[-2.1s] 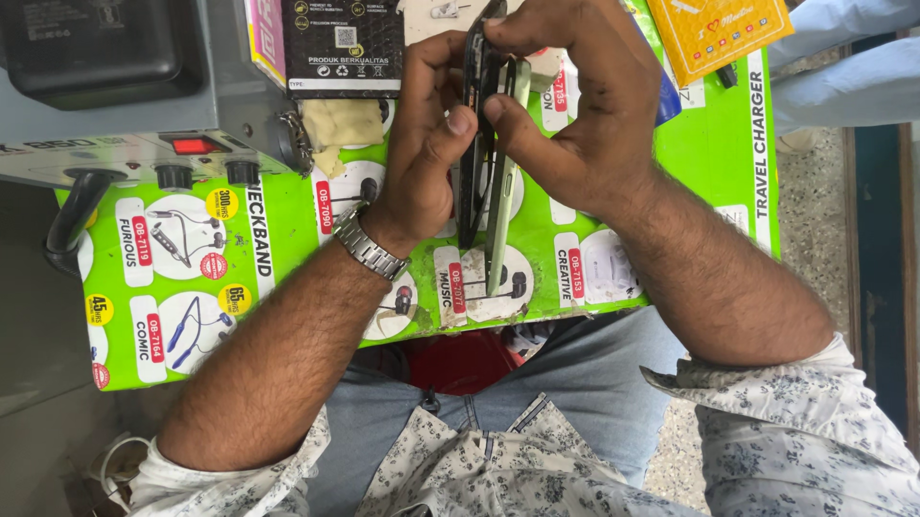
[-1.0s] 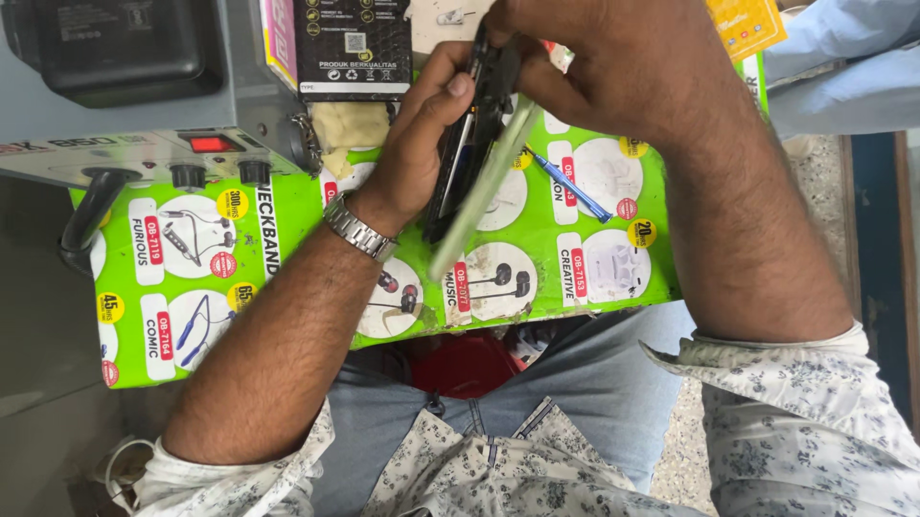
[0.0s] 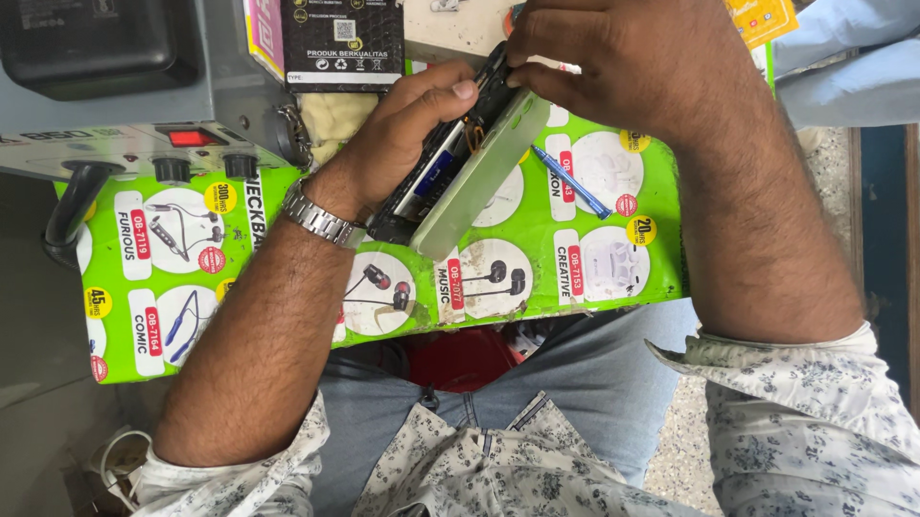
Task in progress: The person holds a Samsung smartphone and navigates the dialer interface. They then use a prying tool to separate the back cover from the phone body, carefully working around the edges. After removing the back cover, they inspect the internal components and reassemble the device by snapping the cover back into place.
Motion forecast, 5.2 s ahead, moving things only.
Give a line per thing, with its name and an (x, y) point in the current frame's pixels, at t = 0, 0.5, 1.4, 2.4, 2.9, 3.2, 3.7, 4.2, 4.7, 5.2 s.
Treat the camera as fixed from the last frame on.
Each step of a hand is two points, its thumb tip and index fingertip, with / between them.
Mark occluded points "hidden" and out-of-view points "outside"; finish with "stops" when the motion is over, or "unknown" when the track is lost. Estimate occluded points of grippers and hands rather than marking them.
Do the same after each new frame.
black smartphone body: (447, 155) (447, 155) (446, 157) (438, 147) (431, 153) stops
left hand: (471, 89)/(490, 117) (470, 94)/(478, 125) (471, 99)/(481, 128) (461, 123)/(490, 127) (468, 139)/(491, 111) (470, 134)/(482, 113) (470, 128)/(471, 124) (467, 120)/(471, 122) stops
right hand: (527, 80)/(541, 58) (528, 98)/(538, 57) (531, 103)/(534, 77) (540, 85)/(521, 64) (524, 93)/(522, 70) (514, 91)/(511, 66) stops

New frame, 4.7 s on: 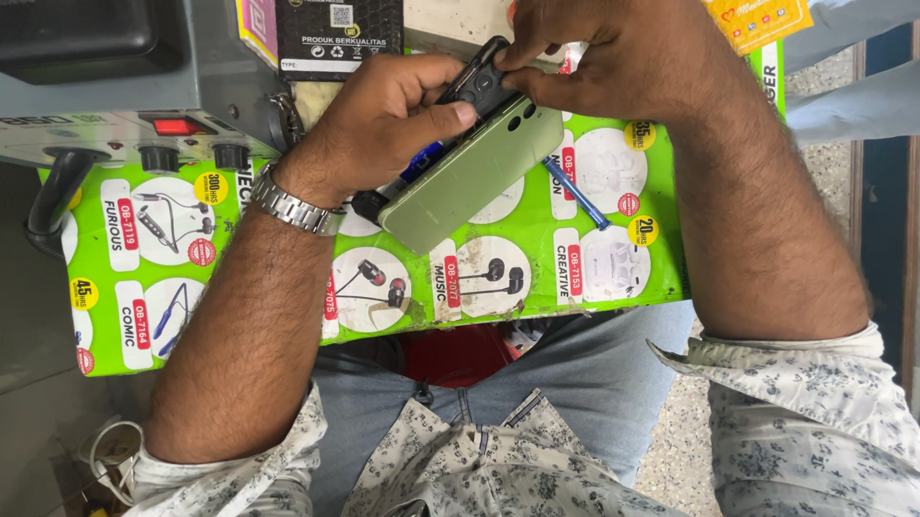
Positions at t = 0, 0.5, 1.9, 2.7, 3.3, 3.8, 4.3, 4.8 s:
left hand: (470, 115)/(477, 115) (470, 112)/(471, 119) (473, 107)/(457, 129) (463, 101)/(450, 126) (462, 97)/(447, 124) (467, 106)/(442, 124) (468, 110)/(450, 124) (465, 100)/(450, 123)
right hand: (525, 84)/(518, 57) (522, 83)/(512, 57) (510, 67)/(494, 34) (499, 70)/(486, 39) (514, 83)/(501, 58) (509, 78)/(497, 58) (504, 70)/(489, 31) (501, 70)/(492, 43)

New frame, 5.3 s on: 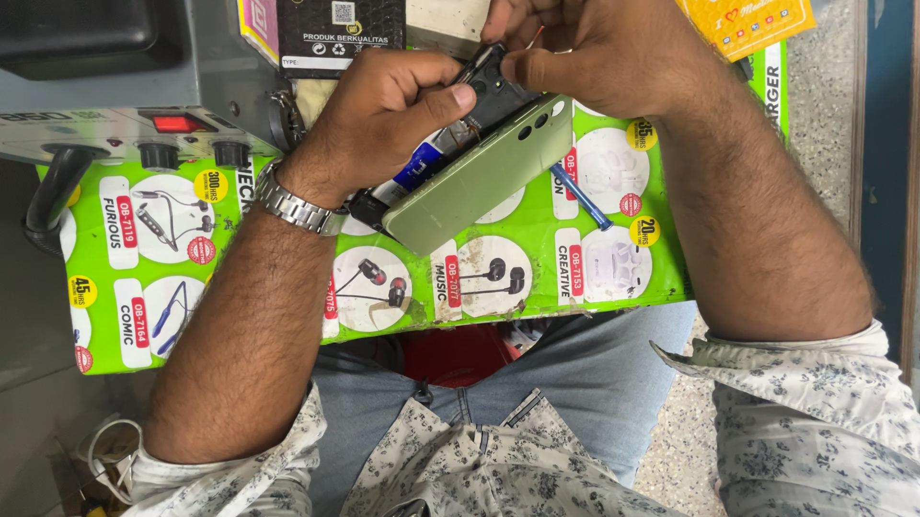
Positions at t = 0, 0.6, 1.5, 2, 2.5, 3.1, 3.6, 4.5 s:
left hand: (469, 96)/(451, 121) (469, 95)/(447, 123) (439, 98)/(471, 100) (454, 115)/(470, 108) (459, 113)/(463, 115) (469, 107)/(449, 123) stops
right hand: (512, 72)/(497, 40) (514, 82)/(498, 47) (518, 83)/(495, 61) (520, 82)/(495, 62) (519, 81)/(498, 61) (519, 80)/(499, 51) (521, 80)/(517, 68) (505, 82)/(483, 58)

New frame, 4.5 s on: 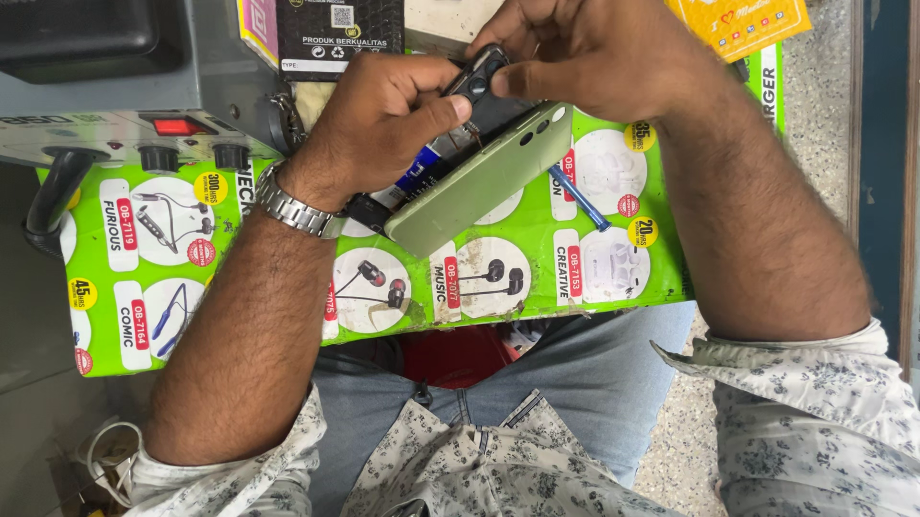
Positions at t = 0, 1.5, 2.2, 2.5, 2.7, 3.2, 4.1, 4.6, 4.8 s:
black smartphone body: (438, 146) (433, 146) (430, 140) (435, 142) (426, 138) (438, 143) (452, 105) (456, 111) (454, 95)
light green phone back cover: (479, 178) (475, 185) (466, 172) (466, 174) (446, 168) (444, 150) (452, 105) (456, 111) (454, 95)
left hand: (467, 107)/(445, 126) (440, 108)/(458, 105) (438, 101)/(456, 101) (438, 98)/(451, 106) (436, 90)/(459, 95) (453, 113)/(450, 124) (420, 69)/(455, 54) (419, 58)/(437, 91) (403, 43)/(428, 79)
right hand: (503, 82)/(481, 59) (479, 92)/(467, 44) (539, 152)/(558, 92) (545, 130)/(552, 90) (525, 118)/(538, 86) (514, 95)/(534, 66) (498, 40)/(494, 46) (506, 60)/(510, 60) (516, 49)/(520, 48)

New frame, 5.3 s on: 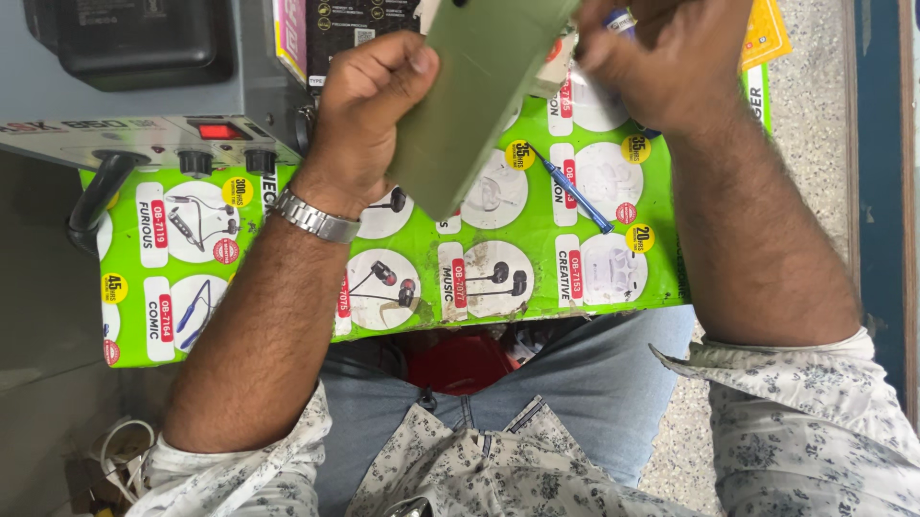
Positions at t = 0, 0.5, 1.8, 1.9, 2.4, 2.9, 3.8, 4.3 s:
black smartphone body: (474, 89) (485, 85) (484, 117) (482, 104) (469, 92) (478, 64) (479, 80) (468, 79)
light green phone back cover: (474, 89) (485, 85) (487, 112) (485, 99) (469, 79) (464, 19) (479, 65) (468, 63)
left hand: (431, 53)/(447, 80) (444, 99)/(433, 50) (477, 128)/(462, 91) (462, 115)/(443, 80) (447, 101)/(430, 70) (463, 92)/(432, 46) (449, 92)/(436, 70) (432, 94)/(403, 57)
right hand: (575, 44)/(592, 2) (569, 71)/(581, 44) (469, 136)/(500, 86) (473, 131)/(504, 79) (485, 95)/(499, 54) (536, 37)/(543, 6) (524, 67)/(529, 43) (528, 69)/(536, 47)

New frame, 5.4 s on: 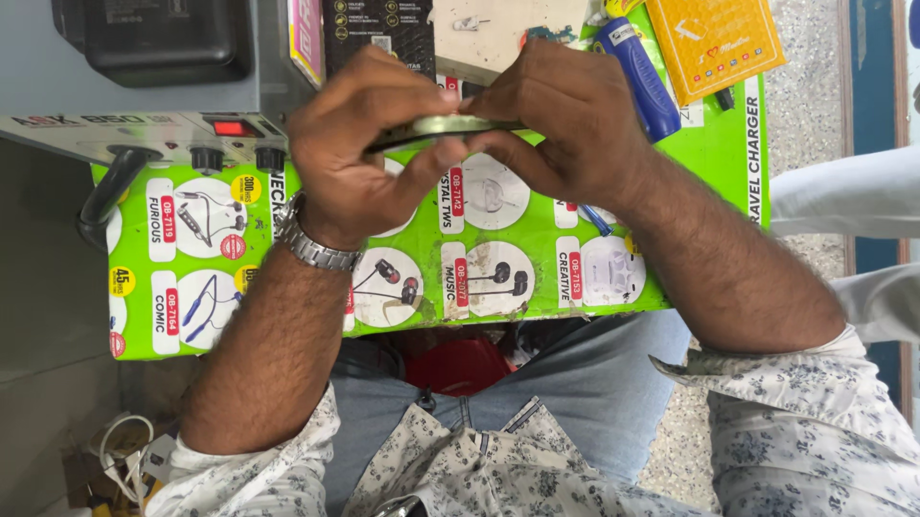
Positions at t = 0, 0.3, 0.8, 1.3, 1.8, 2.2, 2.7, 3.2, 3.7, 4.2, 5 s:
black smartphone body: (457, 132) (450, 125) (457, 135) (468, 146) (481, 122) (477, 127) (486, 142) (479, 126) (487, 101) (475, 107) (469, 87)
light green phone back cover: (453, 124) (453, 120) (460, 129) (468, 139) (484, 104) (477, 117) (489, 136) (479, 116) (486, 79) (477, 97) hidden
left hand: (463, 145)/(445, 108) (457, 124)/(451, 105) (475, 136)/(463, 115) (480, 158)/(455, 131) (461, 135)/(443, 99) (467, 136)/(447, 109) (488, 158)/(464, 130) (468, 139)/(450, 108) (434, 106)/(429, 85) (428, 116)/(397, 96) (394, 298)/(281, 247)
right hand: (470, 145)/(485, 112) (469, 142)/(478, 109) (472, 140)/(483, 117) (495, 150)/(503, 105) (503, 107)/(518, 84) (486, 133)/(496, 105) (503, 137)/(511, 118) (493, 135)/(498, 91) (533, 83)/(553, 35) (543, 90)/(573, 60) (546, 74)/(443, 83)

